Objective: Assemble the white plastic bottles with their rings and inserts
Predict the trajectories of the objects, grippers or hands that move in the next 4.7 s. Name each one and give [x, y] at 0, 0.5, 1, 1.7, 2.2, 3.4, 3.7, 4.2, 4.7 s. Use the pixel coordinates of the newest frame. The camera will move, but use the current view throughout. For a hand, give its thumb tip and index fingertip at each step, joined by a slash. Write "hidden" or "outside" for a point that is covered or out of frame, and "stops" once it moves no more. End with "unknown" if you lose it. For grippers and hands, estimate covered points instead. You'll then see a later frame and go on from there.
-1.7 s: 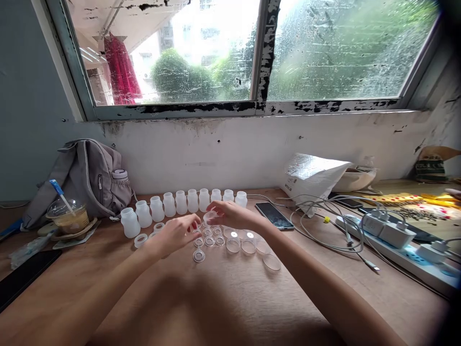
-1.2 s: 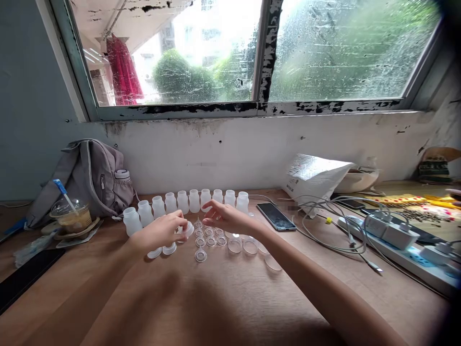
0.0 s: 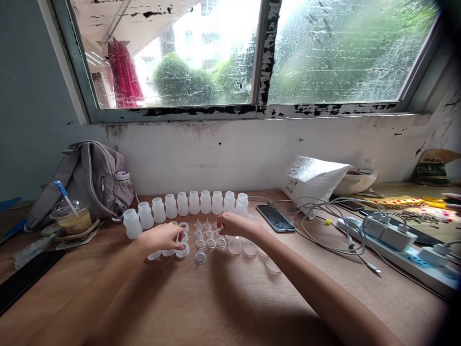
white plastic bottle: [132, 224] [132, 224] [132, 224] [132, 224] [132, 224] [132, 224] [132, 224] [131, 224] [188, 250]
white screw ring: [181, 251] [183, 248] [205, 258] [219, 279] [213, 266] [224, 259] [223, 254] [216, 245] [214, 249]
clear silicone nipple insert: [221, 243] [218, 242] [218, 280] [215, 272] [214, 266] [220, 258] [218, 256] [216, 245] [215, 250]
left hand: [184, 247]/[179, 243] [180, 252]/[179, 250] [199, 265]/[201, 265] [223, 275]/[220, 267] [211, 252]/[212, 260] [209, 262]/[214, 258] [180, 237]/[184, 235] [138, 218]/[123, 213] [193, 262]/[192, 237]
right hand: [218, 236]/[220, 233] [220, 237]/[226, 239] [224, 254]/[224, 250] [229, 245]/[228, 242] [214, 271]/[211, 261] [223, 259]/[215, 250] [222, 252]/[215, 248] [219, 253]/[214, 245] [220, 259]/[217, 262]

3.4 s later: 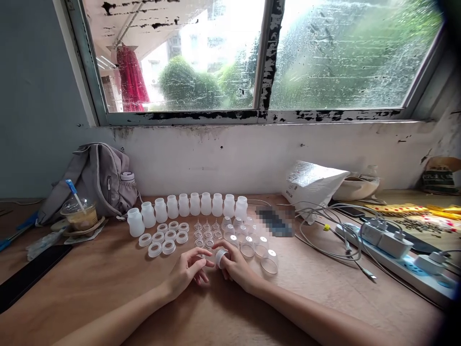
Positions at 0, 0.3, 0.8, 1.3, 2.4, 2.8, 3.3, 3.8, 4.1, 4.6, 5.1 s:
white plastic bottle: [135, 223] [135, 223] [135, 222] [187, 248] [199, 268] [200, 270] [199, 268] [203, 276] [198, 263] [190, 262] [193, 269]
white screw ring: [221, 258] [220, 253] [214, 244] [211, 247] [214, 264] [215, 266] [214, 266] [216, 273] [213, 262] [206, 252] [212, 263]
clear silicone nipple insert: [217, 257] [215, 255] [214, 244] [213, 248] [220, 265] [220, 265] [220, 266] [222, 271] [222, 260] [214, 248] [221, 260]
clear plastic bottle cap: [233, 243] [233, 243] [233, 243] [233, 243] [233, 243] [233, 243] [233, 243] [233, 243] [231, 244] [226, 246] [222, 260]
left hand: [206, 259]/[211, 256] [180, 235]/[184, 234] [142, 216]/[128, 211] [191, 258]/[192, 236] [203, 280]/[205, 257] [204, 282]/[207, 259] [204, 281]/[206, 256] [208, 290]/[212, 265] [206, 277]/[207, 254] [200, 257]/[201, 249] [207, 271]/[208, 258]
right hand: [220, 257]/[213, 249] [219, 251]/[213, 247] [216, 251]/[212, 244] [217, 257]/[215, 260] [223, 255]/[230, 273] [221, 257]/[231, 272] [216, 279]/[213, 255] [218, 278]/[217, 267] [230, 240]/[228, 230] [234, 247]/[232, 235] [226, 267]/[223, 254]

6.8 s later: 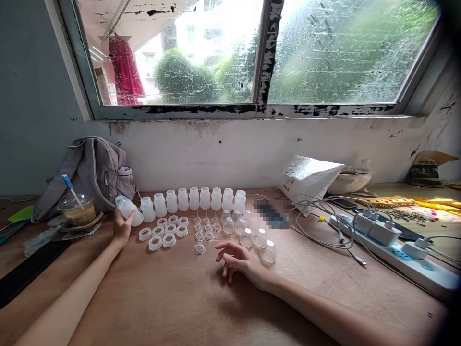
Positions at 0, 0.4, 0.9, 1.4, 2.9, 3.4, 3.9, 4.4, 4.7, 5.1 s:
white plastic bottle: [148, 210] [148, 210] [148, 210] [148, 210] [148, 210] [148, 210] [148, 210] [148, 210] [148, 207] [167, 212]
white screw ring: [123, 204] [130, 207] stops
white screw ring: [169, 240] [169, 240] [169, 240] [175, 242] [218, 258] [221, 258] [223, 259] [227, 251] [226, 250] [222, 243]
clear silicone nipple insert: [120, 200] [128, 201] stops
clear silicone nipple insert: [200, 248] [200, 248] [200, 248] [200, 248] [216, 258] [219, 258] [221, 259] [222, 253] [222, 254] [221, 244]
clear plastic bottle cap: [120, 200] [128, 201] stops
left hand: [135, 210]/[128, 207] [136, 212]/[132, 209] [141, 215]/[133, 203] [178, 246]/[177, 245] [212, 253]/[216, 254] [212, 264]/[218, 254] [210, 272]/[221, 256] [161, 206]/[156, 200] [153, 205]/[149, 205] [168, 210]/[165, 207]
right hand: [224, 256]/[218, 250] [224, 257]/[218, 251] [224, 257]/[217, 252] [224, 256]/[218, 252] [220, 256]/[219, 255] [222, 255]/[224, 253] [225, 257]/[225, 253] [228, 252]/[218, 245] [224, 246]/[218, 243] [225, 242]/[217, 235]

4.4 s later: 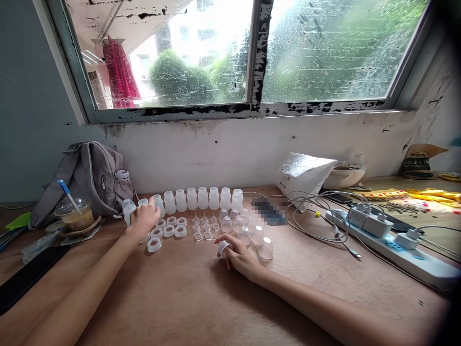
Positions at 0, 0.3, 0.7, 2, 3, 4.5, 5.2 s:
white plastic bottle: [144, 206] [144, 209] [161, 213] [199, 252] [198, 257] [193, 254] [191, 257]
white screw ring: [224, 249] [223, 248] [219, 241] [213, 246] [213, 250] stops
clear silicone nipple insert: [220, 252] [220, 252] [218, 242] [220, 245] [219, 248] stops
left hand: [159, 207]/[154, 202] [151, 207]/[147, 207] [165, 211]/[163, 209] [199, 260]/[199, 241] [201, 265]/[202, 246] [198, 265]/[200, 242] [197, 267]/[200, 243]
right hand: [225, 250]/[216, 244] [221, 244]/[216, 242] [222, 241]/[215, 234] [222, 247]/[222, 242] [223, 242]/[226, 252] [221, 248]/[220, 248] [221, 247]/[220, 249]

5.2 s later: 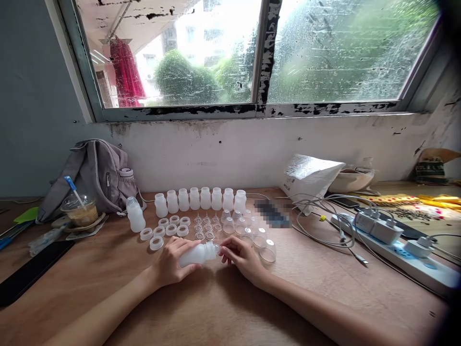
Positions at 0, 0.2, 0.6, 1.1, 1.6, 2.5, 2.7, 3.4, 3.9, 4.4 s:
white plastic bottle: [194, 256] [194, 256] [196, 259] [195, 259] [199, 266] [198, 263] [197, 261] [204, 266] [203, 270] [200, 260]
white screw ring: [212, 251] [212, 251] [213, 255] [213, 256] [216, 264] [216, 262] [215, 259] [220, 264] [221, 266] [217, 257]
clear silicone nipple insert: [219, 250] [219, 250] [221, 254] [220, 254] [223, 264] [224, 262] [222, 258] [226, 262] [228, 264] [224, 255]
left hand: [198, 267]/[202, 243] [199, 266]/[202, 243] [201, 271]/[206, 247] [202, 269]/[204, 247] [203, 280]/[209, 253] [204, 276]/[208, 251] [203, 272]/[206, 249] [208, 279]/[212, 251] [210, 284]/[213, 254] [207, 272]/[210, 250]
right hand: [223, 247]/[222, 249] [223, 248]/[223, 249] [219, 258]/[213, 248] [221, 263]/[214, 248] [220, 253]/[229, 270] [221, 250]/[229, 267] [217, 268]/[216, 247] [218, 255]/[223, 268] [216, 268]/[229, 276] [243, 229]/[239, 226]

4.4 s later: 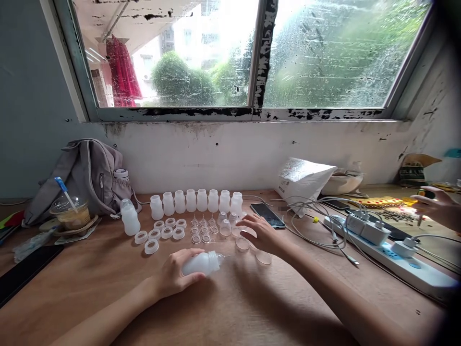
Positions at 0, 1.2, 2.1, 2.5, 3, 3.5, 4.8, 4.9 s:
white plastic bottle: [197, 264] [193, 262] [204, 254] [199, 255] [192, 248] [145, 207] [143, 212] [143, 212]
white screw ring: [214, 261] [211, 258] [214, 240] [198, 239] [191, 230] [143, 194] [141, 202] [141, 203]
clear silicone nipple insert: [221, 259] [219, 255] [218, 235] [198, 231] [190, 222] hidden hidden [140, 197]
clear plastic bottle cap: [243, 241] [220, 255] [218, 234] [198, 231] [190, 222] [142, 188] [140, 196] [140, 197]
left hand: [203, 277]/[206, 254] [199, 272]/[201, 252] [200, 266]/[203, 241] [204, 272]/[199, 242] [195, 227]/[196, 217] [150, 188]/[145, 184] [163, 210]/[162, 205] [176, 230]/[177, 227]
right hand: [240, 232]/[236, 229] [226, 254]/[227, 255] [230, 240]/[219, 235] [224, 249]/[217, 250] [223, 250]/[217, 255] [222, 251]/[218, 260] [218, 247]/[220, 255] [214, 243]/[215, 247]

